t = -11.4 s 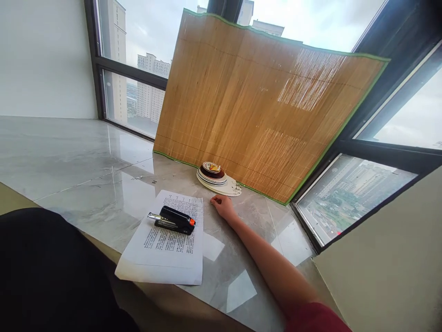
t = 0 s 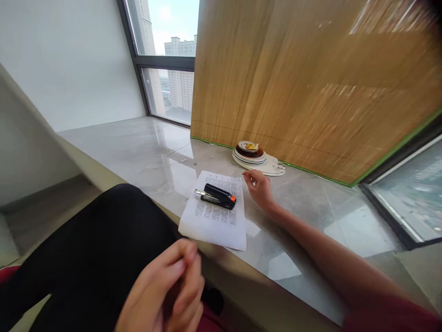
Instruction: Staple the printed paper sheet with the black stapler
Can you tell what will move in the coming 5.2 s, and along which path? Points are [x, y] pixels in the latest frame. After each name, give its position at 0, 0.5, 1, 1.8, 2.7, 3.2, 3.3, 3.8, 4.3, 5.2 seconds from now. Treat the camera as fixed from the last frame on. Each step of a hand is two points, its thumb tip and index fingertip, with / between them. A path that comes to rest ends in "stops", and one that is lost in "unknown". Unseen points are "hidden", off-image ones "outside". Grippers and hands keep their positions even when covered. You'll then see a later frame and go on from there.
small strip of staples: hidden [195, 164] [195, 164] [195, 164] [195, 164] [195, 164] [195, 164] [195, 164] [196, 169] [197, 182]
left hand: [186, 261]/[188, 277] [200, 257]/[194, 263] [204, 258]/[200, 269] [202, 255]/[200, 255] [193, 202]/[195, 208] [195, 205]/[196, 189] [194, 205]/[193, 189] [192, 195]/[195, 188] [191, 169]/[197, 166] [196, 184]/[198, 182]
right hand: [244, 177]/[241, 177] [228, 196]/[225, 200] [228, 197]/[225, 201] [227, 197]/[225, 201] [223, 202]/[228, 195] [226, 194]/[233, 199] [225, 195]/[230, 197] [225, 195]/[232, 198] [224, 197]/[226, 192] [225, 197]/[226, 192]

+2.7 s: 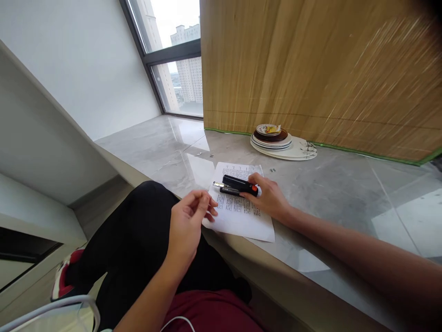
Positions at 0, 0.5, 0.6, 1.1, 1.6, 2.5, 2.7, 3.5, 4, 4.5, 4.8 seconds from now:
small strip of staples: [212, 155] [212, 155] [212, 155] [212, 155] [213, 160] [214, 173] [217, 175] hidden hidden hidden hidden
left hand: [211, 194]/[214, 200] [215, 196]/[214, 181] [214, 196]/[211, 180] [211, 187]/[213, 179] [207, 160]/[213, 157] [213, 175]/[215, 173] [216, 177]/[218, 176] [219, 181]/[222, 172] [220, 182]/[222, 178] [214, 181]/[217, 179] [217, 185]/[220, 176]

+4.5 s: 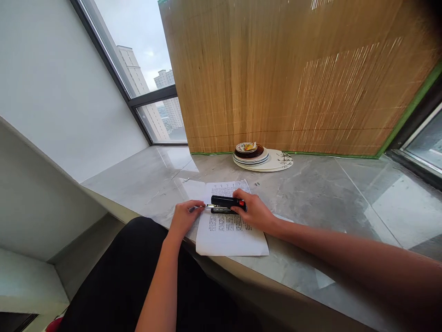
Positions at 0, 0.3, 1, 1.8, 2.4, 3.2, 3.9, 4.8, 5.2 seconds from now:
black stapler: [227, 205] [228, 207] [226, 214] [224, 211] [232, 216] [232, 216] [222, 210] [228, 209] [228, 216]
left hand: [203, 207]/[206, 205] [207, 210]/[208, 201] [200, 203]/[202, 206] [208, 212]/[209, 203] [203, 210]/[207, 207] [207, 215]/[209, 206] [210, 218]/[210, 204] [217, 218]/[216, 205] [221, 221]/[220, 207]
right hand: [234, 207]/[234, 202] [234, 208]/[234, 202] [234, 221]/[234, 212] [232, 218]/[228, 210] [244, 193]/[244, 184] [241, 198]/[238, 199] [228, 217]/[223, 200] [231, 212]/[227, 204] [255, 184]/[249, 182]

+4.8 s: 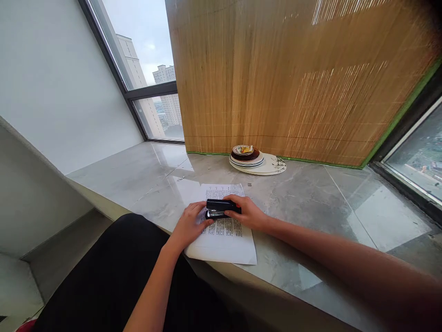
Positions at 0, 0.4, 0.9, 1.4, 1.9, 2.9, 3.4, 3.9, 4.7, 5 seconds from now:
black stapler: [223, 208] [223, 216] [212, 226] [213, 231] [213, 231] [213, 231] [213, 231] [224, 206] [232, 205] [233, 205]
printed paper sheet: [222, 225] [222, 225] [222, 225] [221, 237] [232, 234] [216, 219] [224, 218] stops
left hand: [211, 217]/[210, 204] [214, 221]/[214, 206] [215, 224]/[214, 210] [203, 210]/[209, 202] [196, 207]/[205, 206] [162, 206]/[167, 207] [204, 218]/[209, 207] [214, 219]/[211, 210] [213, 214]/[212, 202] [211, 212]/[212, 203]
right hand: [225, 212]/[221, 204] [249, 186]/[243, 184] [250, 188]/[245, 188] [227, 207]/[222, 204] [240, 196]/[241, 185] [212, 193]/[206, 191] [236, 184]/[232, 187] [237, 212]/[233, 207] [250, 195]/[244, 204] [248, 198]/[243, 205]

